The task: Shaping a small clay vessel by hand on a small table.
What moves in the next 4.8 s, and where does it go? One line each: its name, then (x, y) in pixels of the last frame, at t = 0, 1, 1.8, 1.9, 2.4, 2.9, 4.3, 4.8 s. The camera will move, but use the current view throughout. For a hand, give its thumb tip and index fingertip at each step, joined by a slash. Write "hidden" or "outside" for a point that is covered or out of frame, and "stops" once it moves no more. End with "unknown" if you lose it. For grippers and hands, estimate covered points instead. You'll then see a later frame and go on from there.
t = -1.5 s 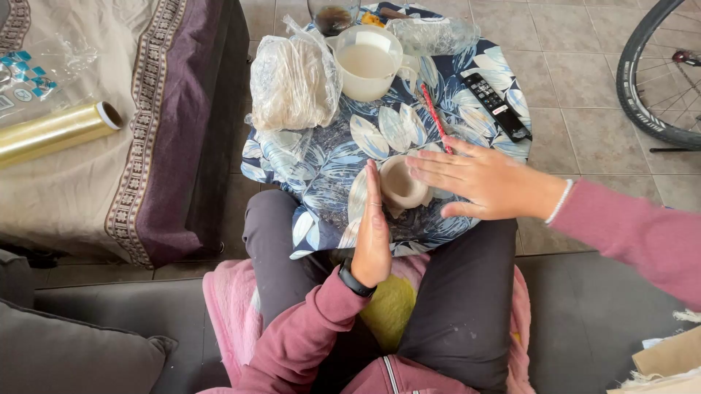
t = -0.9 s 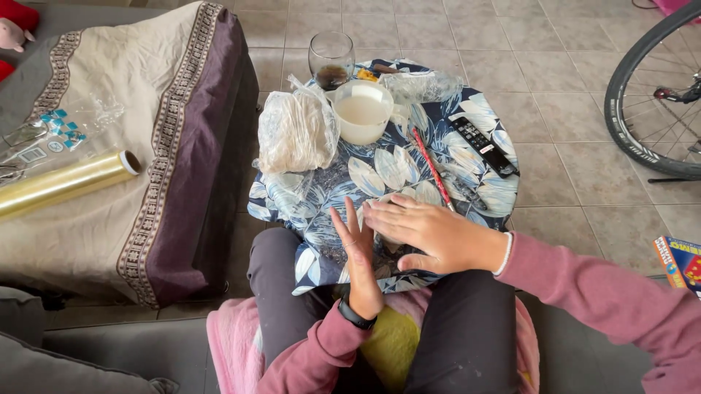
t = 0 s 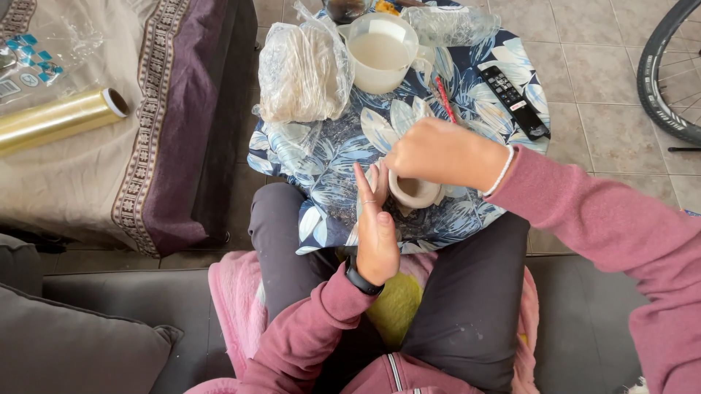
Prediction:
small clay pot: (415, 186) (411, 180) (414, 186) (414, 184) (409, 184) (397, 192) (407, 197) (402, 187)
left hand: (382, 213)/(355, 164) (370, 207)/(355, 162) (368, 211)/(357, 168) (369, 210)/(359, 165) (362, 217)/(346, 166) (340, 210)/(331, 167) (425, 231)/(414, 203) (403, 229)/(381, 141)
right hand: (404, 160)/(411, 155) (422, 177)/(427, 147) (386, 238)/(379, 182) (400, 243)/(389, 207) (441, 143)/(398, 145) (388, 232)/(384, 198) (426, 167)/(409, 157) (393, 181)/(392, 154)

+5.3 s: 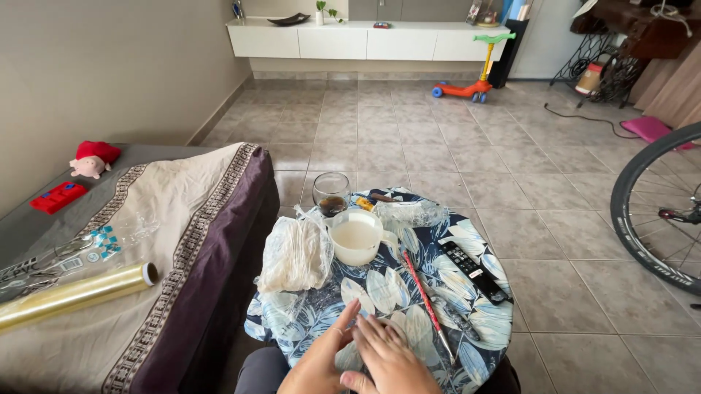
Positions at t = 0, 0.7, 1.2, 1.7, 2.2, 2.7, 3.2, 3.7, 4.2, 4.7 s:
left hand: (357, 379)/(355, 305) outside/(343, 316) outside/(335, 311) outside/(345, 308) (376, 373)/(357, 304) (406, 380)/(359, 299) (401, 392)/(356, 297) outside/(355, 296) (392, 377)/(355, 296) (389, 382)/(355, 294)
right hand: (346, 374)/(359, 333) (364, 350)/(413, 292) (348, 351)/(400, 296) (344, 350)/(393, 292) (341, 372)/(363, 299) (384, 354)/(377, 321) (377, 354)/(378, 301) (381, 334)/(374, 316) (371, 369)/(397, 320) outside/(397, 352)

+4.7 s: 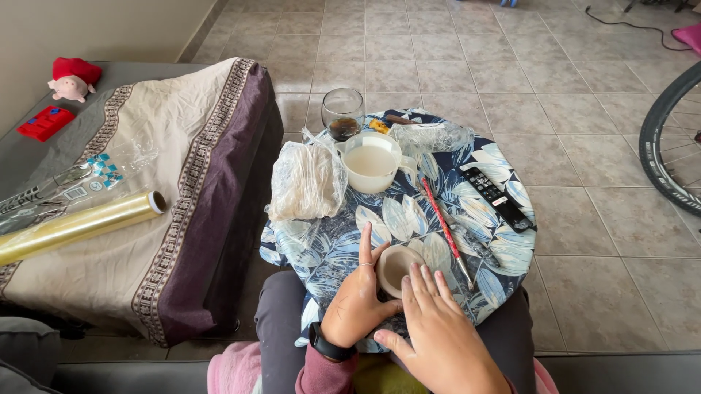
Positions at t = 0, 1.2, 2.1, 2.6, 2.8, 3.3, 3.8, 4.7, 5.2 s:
left hand: (399, 307)/(367, 226) (403, 312)/(368, 225) (329, 265)/(314, 229) (327, 257)/(334, 223) (378, 279)/(348, 222) (399, 314)/(373, 232) (391, 321)/(360, 232) (392, 326)/(378, 251) (381, 343)/(374, 281)
right hand: (378, 336)/(408, 281) (409, 310)/(427, 274) (364, 272)/(375, 257) (364, 295)/(375, 301) (389, 307)/(380, 292) (400, 310)/(396, 247) (407, 276)/(399, 236) (392, 297)/(414, 244) (366, 285)/(371, 241)

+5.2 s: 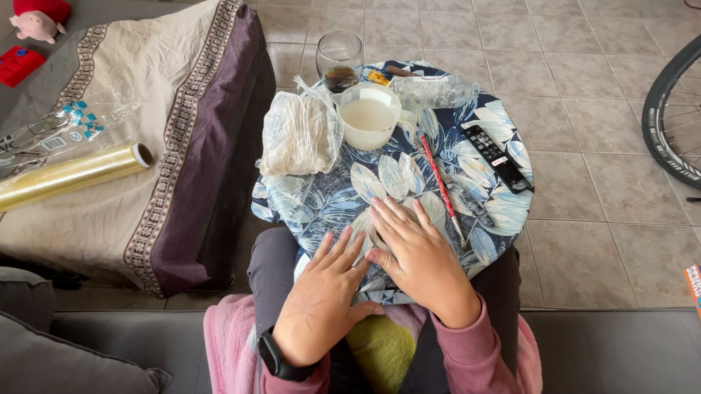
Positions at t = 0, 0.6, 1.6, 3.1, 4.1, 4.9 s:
small clay pot: (392, 228) (401, 225) (405, 231) (408, 231) stops
left hand: (379, 308)/(373, 248) (393, 282)/(370, 193) (413, 270)/(369, 185) (414, 269)/(368, 183) (414, 268)/(362, 184) (414, 271)/(388, 204)
right hand: (366, 252)/(371, 207) (405, 281)/(413, 222) (421, 301)/(411, 241) (422, 297)/(421, 230) (398, 253)/(382, 213) (433, 273)/(420, 218)

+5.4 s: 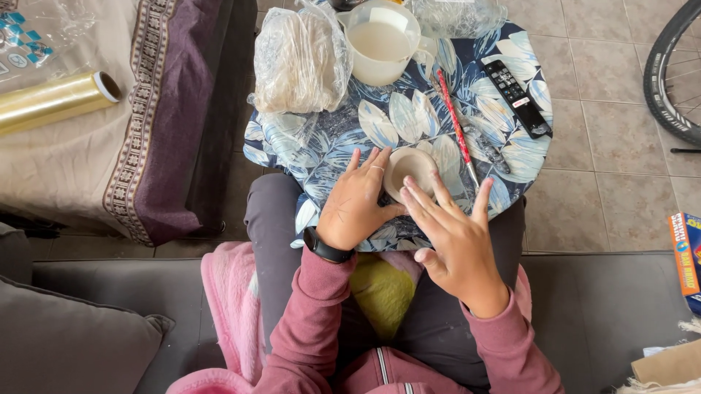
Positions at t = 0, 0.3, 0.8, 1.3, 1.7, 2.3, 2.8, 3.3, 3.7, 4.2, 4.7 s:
small clay pot: (411, 176) (408, 173) (413, 176) (420, 175) (418, 177) (424, 170) (426, 170) (414, 173) (419, 169) stops
left hand: (405, 216)/(385, 150) (407, 213)/(385, 156) (408, 216)/(388, 156) (408, 217)/(370, 125) (406, 221)/(369, 124) (402, 226)/(378, 127) (398, 219)/(366, 117) (389, 219)/(342, 115) (396, 252)/(367, 133) (419, 231)/(386, 120) (438, 212)/(393, 118)
right hand: (411, 267)/(400, 189) (406, 235)/(387, 169) (424, 181)/(426, 144) (414, 161)/(386, 109) (391, 125)/(358, 106) (409, 165)/(363, 89) (449, 146)/(446, 150) (393, 194)/(406, 174) (413, 222)/(398, 186) (473, 202)/(438, 196) (441, 196)/(431, 139)

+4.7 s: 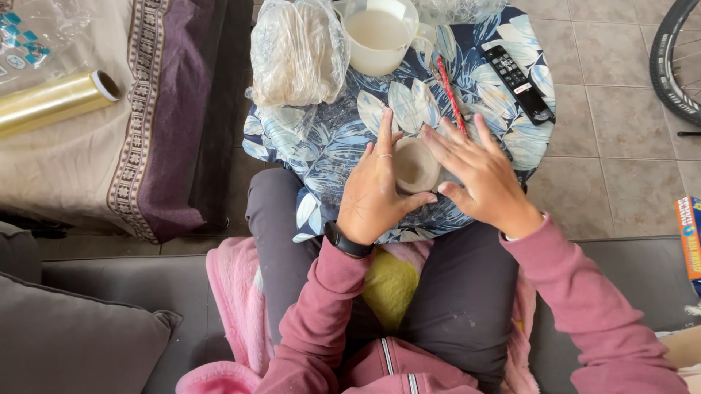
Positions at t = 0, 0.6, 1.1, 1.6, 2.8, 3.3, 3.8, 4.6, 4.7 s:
left hand: (433, 205)/(384, 112) (401, 213)/(381, 120) (384, 214)/(353, 119) (409, 215)/(366, 118) (417, 212)/(379, 119) (392, 216)/(359, 122) (412, 225)/(377, 126) (405, 212)/(376, 124) (405, 213)/(376, 124)
right hand: (434, 189)/(423, 132) (429, 238)/(410, 182) (404, 211)/(378, 165) (448, 188)/(422, 141) (428, 178)/(417, 144) (417, 199)/(380, 181) (413, 163)/(404, 131) (397, 153)/(402, 142) (396, 151)/(401, 134)

